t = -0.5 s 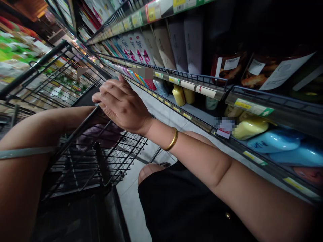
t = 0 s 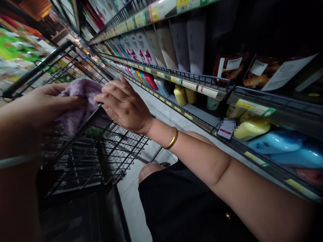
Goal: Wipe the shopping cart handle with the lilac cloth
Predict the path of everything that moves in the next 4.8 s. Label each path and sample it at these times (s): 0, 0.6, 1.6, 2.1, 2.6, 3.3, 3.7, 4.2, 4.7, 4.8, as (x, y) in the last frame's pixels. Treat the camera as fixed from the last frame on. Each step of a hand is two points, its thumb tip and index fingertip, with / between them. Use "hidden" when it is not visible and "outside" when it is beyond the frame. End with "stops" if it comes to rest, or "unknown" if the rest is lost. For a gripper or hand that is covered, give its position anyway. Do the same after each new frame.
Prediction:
lilac cloth: hidden (123, 144) hidden hidden hidden (110, 174) (108, 176) (123, 168) (129, 162) (137, 160)
black wire shopping cart: (78, 134) (70, 119) (71, 116) (68, 121) (70, 127) (54, 135) (54, 141) (54, 147) stops
right hand: (101, 106)/(96, 102) (102, 103)/(91, 100) (105, 105)/(101, 106) (105, 106)/(99, 105) (107, 110)/(96, 104) (103, 114)/(92, 108) (89, 126)/(89, 123) (90, 127)/(90, 123) stops

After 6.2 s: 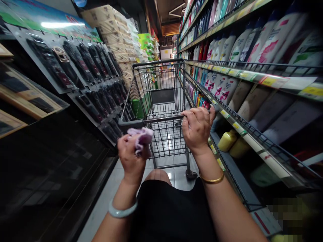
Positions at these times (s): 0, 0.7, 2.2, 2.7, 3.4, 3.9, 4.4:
lilac cloth: (141, 139) hidden hidden hidden (145, 149) (140, 142) (143, 131)
black wire shopping cart: (159, 111) (159, 111) (155, 110) (155, 111) (168, 101) (168, 99) (163, 99)
right hand: (184, 118)/(181, 114) (184, 118)/(181, 114) (147, 125)/(149, 126) (156, 114)/(154, 115) (146, 112)/(145, 112) (158, 112)/(158, 99) (163, 111)/(169, 101)

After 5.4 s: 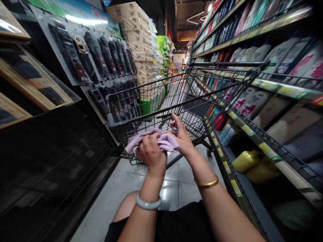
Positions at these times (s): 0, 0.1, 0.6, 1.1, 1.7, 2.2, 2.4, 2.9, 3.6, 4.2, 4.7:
lilac cloth: (156, 141) (160, 143) (162, 141) (146, 137) (151, 139) (160, 127) (158, 138) (161, 132) (190, 122) (184, 124) (169, 128)
black wire shopping cart: (174, 111) (174, 111) (170, 114) (167, 115) (164, 115) (160, 111) (162, 113) (163, 114) (160, 116) (158, 114) (161, 114)
left hand: (158, 139)/(158, 133) (163, 143)/(164, 137) (163, 146)/(164, 136) (157, 135)/(152, 131) (138, 115)/(140, 111) (148, 115)/(148, 116) (147, 114)/(147, 118) (147, 117)/(148, 117) stops
right hand: (168, 132)/(171, 115) (168, 132)/(170, 115) (164, 135)/(163, 118) (152, 163)/(150, 125) (150, 147)/(143, 137) (159, 134)/(157, 123) (156, 141)/(152, 131) (162, 137)/(161, 125) (190, 123)/(195, 112) (184, 124)/(188, 113) (166, 134)/(168, 122)

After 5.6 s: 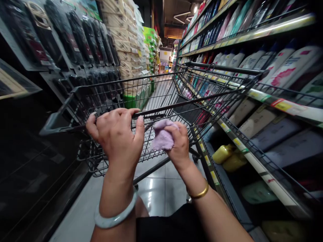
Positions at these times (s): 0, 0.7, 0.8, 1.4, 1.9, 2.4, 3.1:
lilac cloth: (163, 135) (153, 150) (149, 158) (156, 147) (167, 140) (175, 135) (177, 130)
left hand: (143, 118)/(140, 112) (150, 117)/(151, 109) (149, 117)/(150, 110) (147, 116)/(149, 111) (146, 116)/(145, 112) (134, 113)/(130, 114) (156, 109)/(152, 112)
right hand: (164, 137)/(163, 129) (149, 153)/(147, 147) (146, 157)/(142, 151) (158, 146)/(154, 143) (167, 138)/(165, 135) (173, 135)/(172, 130) (178, 128)/(177, 123)

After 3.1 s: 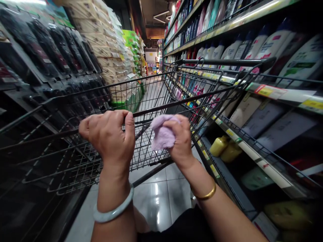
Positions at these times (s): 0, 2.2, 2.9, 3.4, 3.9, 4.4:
lilac cloth: (163, 132) (167, 136) (183, 132) (176, 132) (158, 149) (167, 139)
black wire shopping cart: (134, 121) (145, 126) (143, 130) (149, 126) stops
left hand: (134, 115)/(132, 118) (136, 124)/(136, 129) (137, 122)/(136, 130) (138, 122)/(134, 132) (136, 123)/(134, 130) (134, 120)/(132, 126)
right hand: (163, 131)/(161, 125) (172, 135)/(169, 134) (181, 132)/(178, 129) (174, 136)/(171, 134) (157, 151)/(153, 148) (164, 141)/(160, 139)

